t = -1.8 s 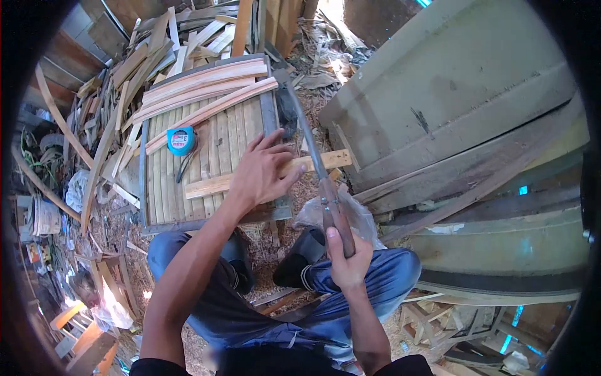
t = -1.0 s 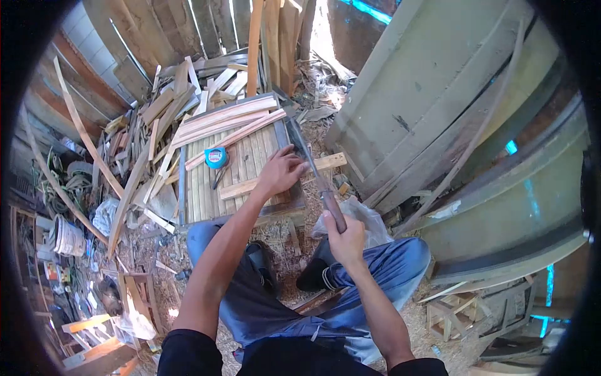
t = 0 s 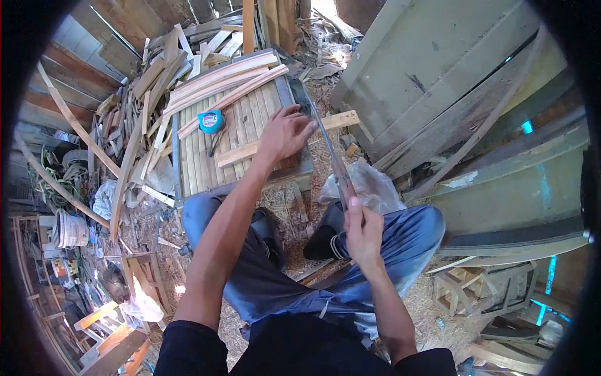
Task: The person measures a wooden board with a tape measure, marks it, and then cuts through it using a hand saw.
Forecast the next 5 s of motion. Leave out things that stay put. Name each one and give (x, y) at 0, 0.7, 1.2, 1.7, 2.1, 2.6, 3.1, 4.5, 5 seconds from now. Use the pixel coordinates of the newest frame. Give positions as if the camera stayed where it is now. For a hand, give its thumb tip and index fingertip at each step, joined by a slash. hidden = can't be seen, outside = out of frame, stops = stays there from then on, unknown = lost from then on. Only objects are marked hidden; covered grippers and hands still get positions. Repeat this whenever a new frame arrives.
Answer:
hand saw with brown handle: (336, 162) (328, 144) (334, 162) (333, 156) (337, 171) (336, 167) (336, 169) (341, 191) (340, 179)
right hand: (351, 198)/(347, 222) (344, 168)/(341, 195) (352, 201)/(346, 226) (346, 187)/(340, 204) (353, 215)/(346, 232) (353, 205)/(347, 224) (350, 209)/(346, 232) (355, 232)/(348, 251) (353, 220)/(349, 237)

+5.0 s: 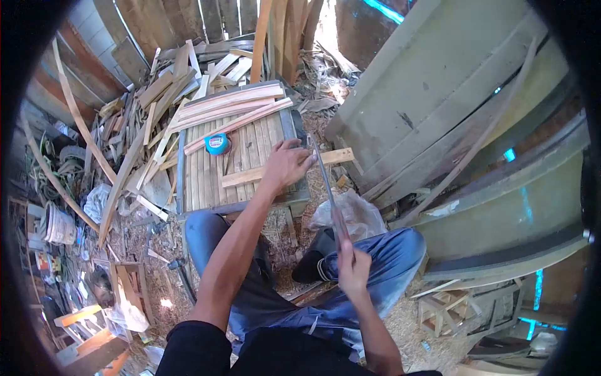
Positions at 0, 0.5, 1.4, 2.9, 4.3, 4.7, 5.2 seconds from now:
hand saw with brown handle: (333, 206) (329, 187) (331, 186) (333, 209) (327, 189) (335, 213) (332, 204)
short pale wooden board: (287, 167) (289, 168) (291, 174) (290, 182) stops
left hand: (314, 160)/(306, 157) (314, 160)/(309, 155) (319, 172)/(312, 162) (313, 184)/(308, 170) stops
right hand: (344, 242)/(339, 258) (338, 219)/(334, 229) (343, 219)/(335, 242) (343, 243)/(338, 253) (335, 215)/(334, 226) (346, 251)/(341, 259) (343, 241)/(341, 256)

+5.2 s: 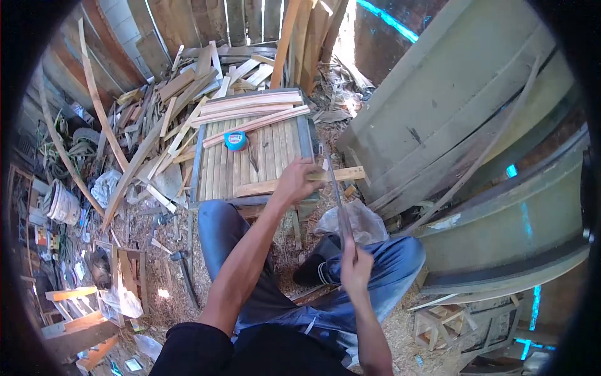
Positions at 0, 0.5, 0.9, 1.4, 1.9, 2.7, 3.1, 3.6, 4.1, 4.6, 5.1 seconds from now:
hand saw with brown handle: (340, 205) (337, 191) (341, 221) (340, 203) (334, 190) (344, 221) (333, 201) (337, 192) (336, 200) (325, 189) (330, 204)
left hand: (322, 185)/(321, 172) (323, 184)/(322, 171) (324, 185)/(322, 171) (323, 187)/(320, 172) (322, 185)/(320, 172) (320, 188)/(318, 175) (322, 196)/(317, 182) (318, 207)/(321, 176) (319, 200)/(321, 178) (313, 186)/(311, 173) (313, 184)/(308, 172)
right hand: (348, 239)/(345, 255) (346, 218)/(341, 231) (349, 258)/(342, 271) (345, 233)/(339, 239) (339, 217)/(335, 230) (349, 257)/(344, 270) (332, 225)/(327, 242) (342, 219)/(337, 238) (338, 222)/(335, 235) (335, 217)/(330, 234) (338, 233)/(331, 245)

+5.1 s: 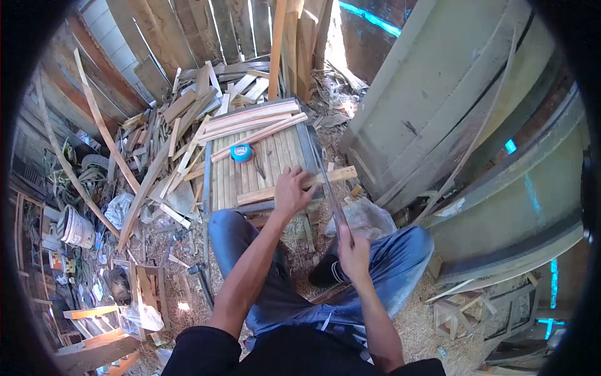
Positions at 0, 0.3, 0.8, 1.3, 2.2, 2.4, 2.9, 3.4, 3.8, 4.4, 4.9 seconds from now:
hand saw with brown handle: (333, 200) (330, 196) (328, 192) (327, 194) (326, 193) (342, 225) (342, 231) (337, 222) (332, 202) (341, 235) (340, 234)
right hand: (344, 227)/(339, 239) (337, 218)/(341, 237) (338, 212)/(340, 232) (335, 217)/(340, 236) (333, 212)/(337, 230) (353, 257)/(352, 269) (349, 265)/(346, 274) (343, 258)/(343, 269) (345, 229)/(342, 242) (354, 270)/(355, 290) (349, 268)/(349, 282)

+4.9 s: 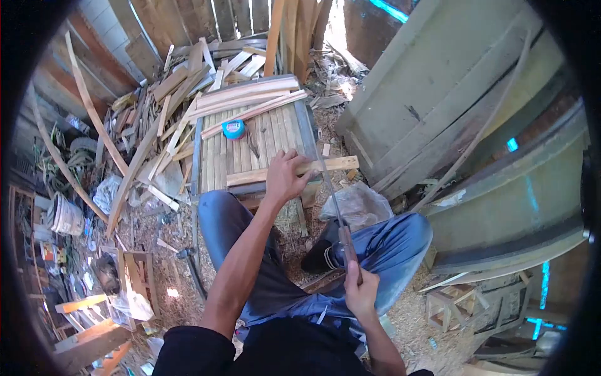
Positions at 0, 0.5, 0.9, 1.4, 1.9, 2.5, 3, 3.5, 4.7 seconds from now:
hand saw with brown handle: (340, 220) (335, 213) (326, 178) (333, 208) (338, 206) (326, 170) (329, 177) (332, 190) (325, 167)
right hand: (349, 258)/(348, 273) (342, 248)/(337, 264) (331, 204)/(326, 228) (341, 238)/(340, 257) (347, 238)/(346, 256) (334, 190)/(336, 213) (336, 196)/(336, 219) (342, 219)/(338, 230) (334, 190)/(335, 214)

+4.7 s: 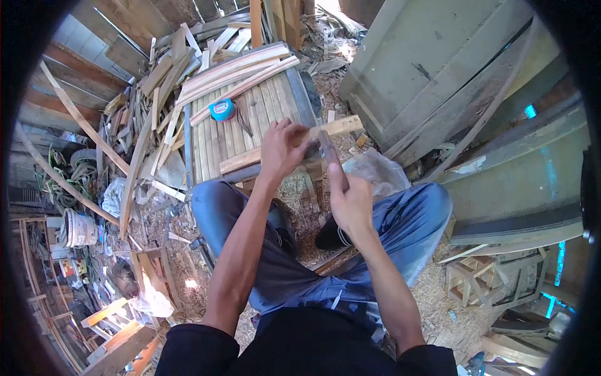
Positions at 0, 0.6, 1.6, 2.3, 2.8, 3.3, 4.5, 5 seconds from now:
hand saw with brown handle: (325, 141) (334, 138) (339, 151) (352, 157) (355, 156) (348, 166) (359, 186) (359, 184)
left hand: (312, 142)/(304, 131) (316, 139)/(310, 127) (315, 131)/(306, 130) (320, 145)/(311, 131) (317, 146)/(315, 129) (326, 144)/(317, 131) (319, 139)/(312, 128) (321, 139)/(316, 127)
right hand: (338, 168)/(342, 193) (351, 172)/(347, 199) (360, 190)/(355, 210) (365, 204)/(369, 217) (365, 211)/(370, 222) (358, 215)/(365, 226) (384, 228)/(377, 246) (381, 230)/(374, 245)

